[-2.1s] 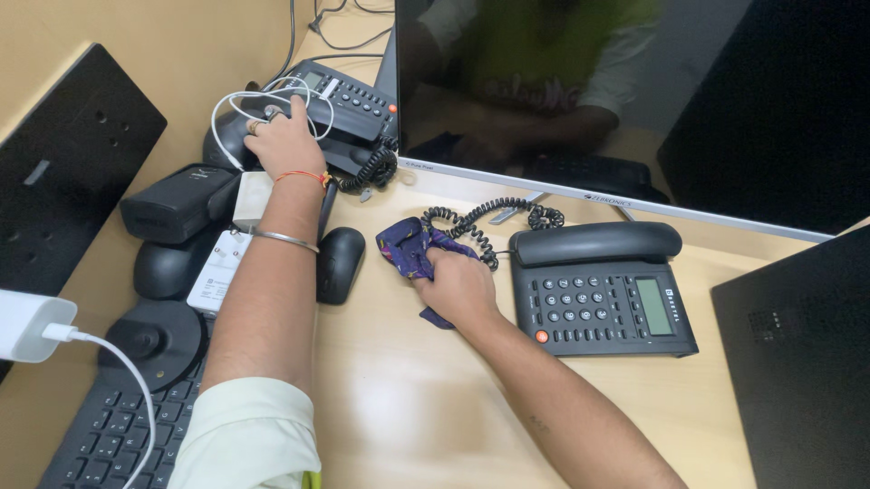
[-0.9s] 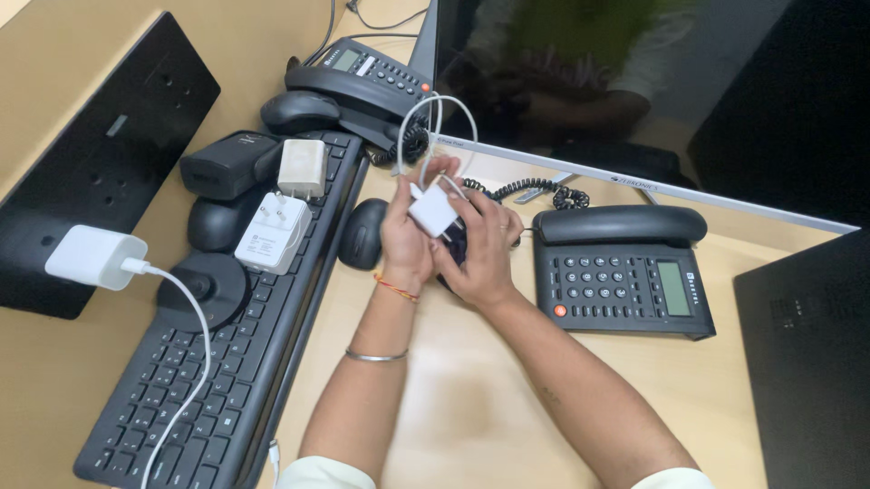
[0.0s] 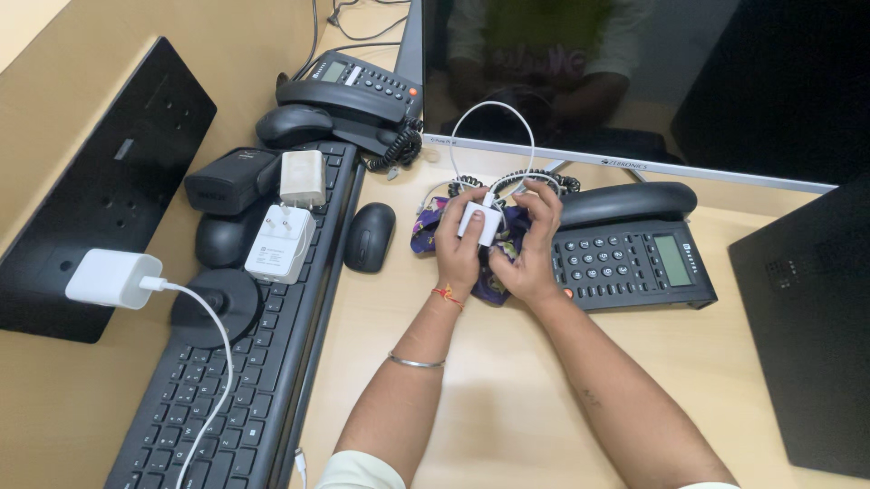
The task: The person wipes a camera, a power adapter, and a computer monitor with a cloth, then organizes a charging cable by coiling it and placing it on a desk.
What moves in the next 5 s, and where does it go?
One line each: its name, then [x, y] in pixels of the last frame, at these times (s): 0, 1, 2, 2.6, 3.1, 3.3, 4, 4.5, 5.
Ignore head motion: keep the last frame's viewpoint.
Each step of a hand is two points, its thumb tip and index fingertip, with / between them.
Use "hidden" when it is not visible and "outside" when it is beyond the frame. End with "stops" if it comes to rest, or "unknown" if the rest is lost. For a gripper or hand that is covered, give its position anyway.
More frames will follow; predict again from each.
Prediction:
white charger with cable: [481, 217] [486, 205] [431, 189] [410, 204] [437, 196] [449, 203] [470, 222] [469, 216] [467, 213]
left hand: [478, 212]/[482, 191] [475, 213]/[464, 186] [403, 191]/[413, 170] [416, 195]/[380, 179] [448, 209]/[433, 170] [518, 222]/[506, 181] [436, 193]/[450, 180] [484, 201]/[495, 188] [509, 223]/[506, 220]
right hand: [497, 242]/[523, 193] [520, 212]/[554, 180] [577, 200]/[585, 160] [664, 150]/[663, 149] [716, 138]/[723, 147] [569, 209]/[569, 191] [516, 217]/[514, 204] [499, 238]/[487, 227] [541, 228]/[530, 193]

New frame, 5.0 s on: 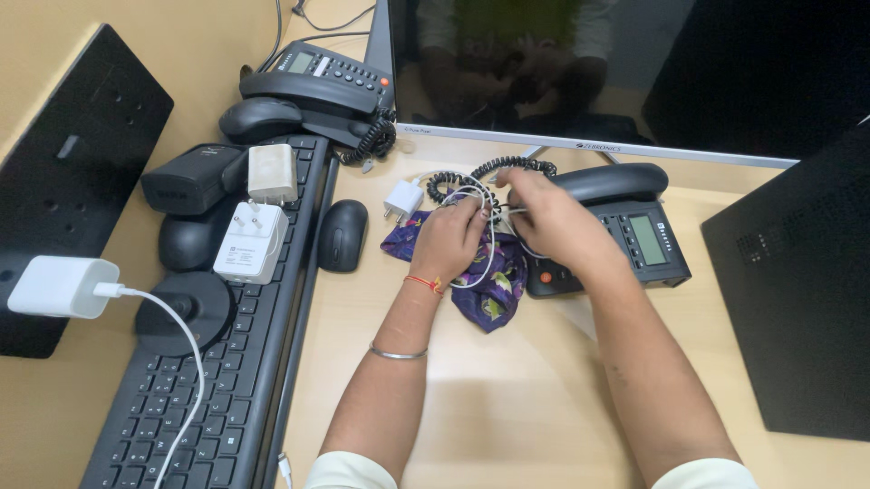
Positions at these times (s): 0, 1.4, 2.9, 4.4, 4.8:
purple patterned cloth: [485, 276] [476, 236] [711, 204] stops
left hand: [483, 213]/[481, 210] [414, 172]/[431, 168] [481, 199]/[495, 204] [444, 204]/[461, 209] [407, 190]/[417, 175]
right hand: [514, 216]/[502, 181] [481, 198]/[482, 175] [537, 170]/[533, 137] [493, 201]/[486, 196] [467, 245]/[461, 234]

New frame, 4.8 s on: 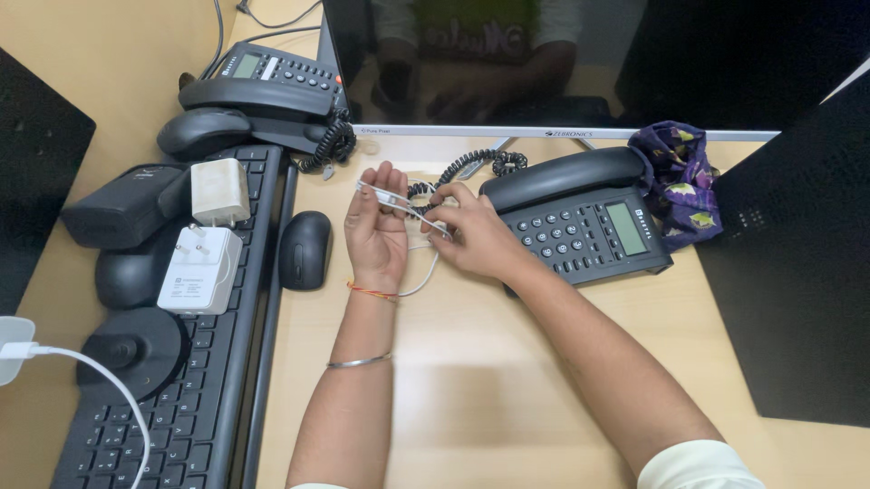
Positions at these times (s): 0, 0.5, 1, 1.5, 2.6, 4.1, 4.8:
white charger with cable: [401, 209] [404, 197] [447, 237] [409, 226] [465, 245] [463, 234] [449, 210]
left hand: [364, 189]/[374, 172] [439, 196]/[437, 196] [446, 218]/[448, 250] [354, 186]/[366, 166] [425, 199]/[434, 228] [440, 210]/[439, 233] [421, 184]/[437, 189]
right hand: [435, 241]/[428, 231] [467, 191]/[473, 191] [461, 178]/[493, 190] [429, 234]/[427, 219] [469, 185]/[470, 175] [461, 215]/[458, 200] [447, 202]/[444, 180]

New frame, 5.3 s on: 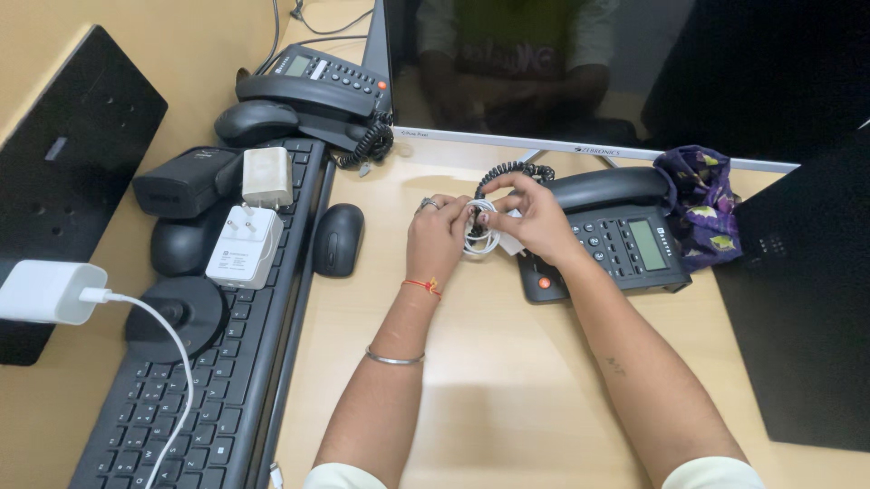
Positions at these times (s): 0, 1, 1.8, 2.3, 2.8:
white charger with cable: [487, 228] [412, 182] [229, 88] [237, 98] [246, 88]
left hand: [468, 208]/[469, 200] [378, 170]/[374, 155] [203, 92]/[171, 88] [210, 106]/[195, 109] [269, 109]/[224, 72]
right hand: [481, 219]/[482, 190] [513, 177]/[486, 178] [497, 193]/[481, 190] [484, 205]/[476, 197] [476, 224]/[476, 213]

